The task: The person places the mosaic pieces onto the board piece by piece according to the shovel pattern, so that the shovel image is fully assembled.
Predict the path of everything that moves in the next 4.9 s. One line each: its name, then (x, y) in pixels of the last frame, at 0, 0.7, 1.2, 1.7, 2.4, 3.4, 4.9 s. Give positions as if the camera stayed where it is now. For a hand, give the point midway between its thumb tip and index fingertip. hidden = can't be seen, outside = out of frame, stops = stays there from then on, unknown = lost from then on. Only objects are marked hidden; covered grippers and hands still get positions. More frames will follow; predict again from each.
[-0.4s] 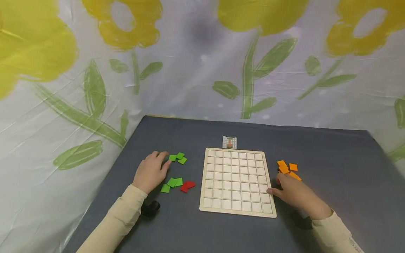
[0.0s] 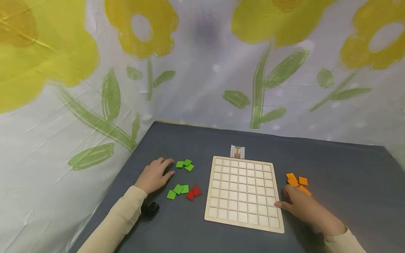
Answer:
green square tile: (180, 164) (178, 164) (186, 152) (199, 150) (224, 148) (236, 157) (235, 164)
left hand: (170, 167) (176, 164) (183, 151) (196, 151) (221, 150) (233, 157) (229, 162)

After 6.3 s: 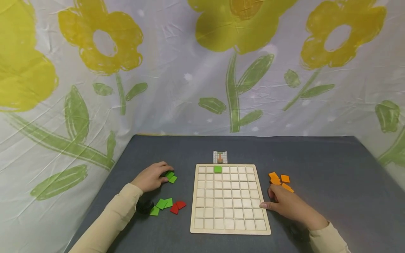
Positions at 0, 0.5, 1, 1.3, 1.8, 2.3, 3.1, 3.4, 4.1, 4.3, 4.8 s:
green square tile: (170, 175) (170, 176) (171, 172) (178, 166) (192, 163) (205, 160) (223, 161) (225, 165) (226, 167) stops
left hand: (168, 175) (167, 176) (170, 172) (177, 167) (190, 164) (203, 160) (221, 163) (223, 167) (225, 170) stops

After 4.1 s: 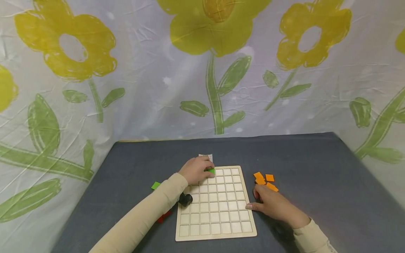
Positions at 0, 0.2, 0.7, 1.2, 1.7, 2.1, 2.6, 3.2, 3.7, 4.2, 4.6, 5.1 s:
green square tile: (156, 186) (156, 186) (156, 186) (156, 186) (156, 186) (156, 186) (156, 186) (156, 184) (156, 173) (168, 168) (183, 162) (196, 160)
left hand: (210, 173) (210, 173) (211, 173) (198, 169) (166, 173) (156, 185) (156, 187) (156, 185) (157, 172) (168, 167) (182, 161) (195, 160)

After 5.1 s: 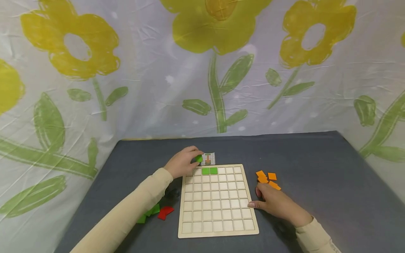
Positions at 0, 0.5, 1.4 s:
green square tile: (199, 159) (215, 162) (222, 170)
left hand: (198, 158) (213, 163) (219, 172)

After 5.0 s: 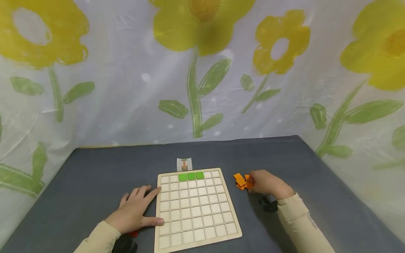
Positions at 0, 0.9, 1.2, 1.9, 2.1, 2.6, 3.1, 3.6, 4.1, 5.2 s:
orange square tile: (249, 183) (238, 159) (219, 153) (192, 175) (188, 181) (185, 185) stops
right hand: (244, 188) (235, 164) (216, 158) (190, 178) (184, 185) (181, 189) (182, 187) (180, 187) (191, 176) (233, 162)

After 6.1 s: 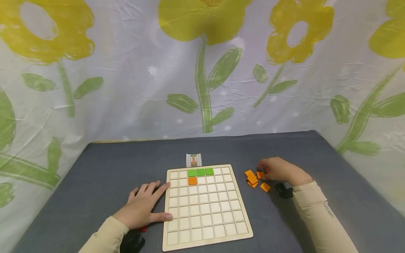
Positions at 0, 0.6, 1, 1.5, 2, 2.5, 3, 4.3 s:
orange square tile: (261, 175) (259, 171) (246, 166) (227, 170) (214, 173) (203, 178) stops
right hand: (253, 174) (253, 171) (241, 169) (225, 176) (212, 177) (202, 181) stops

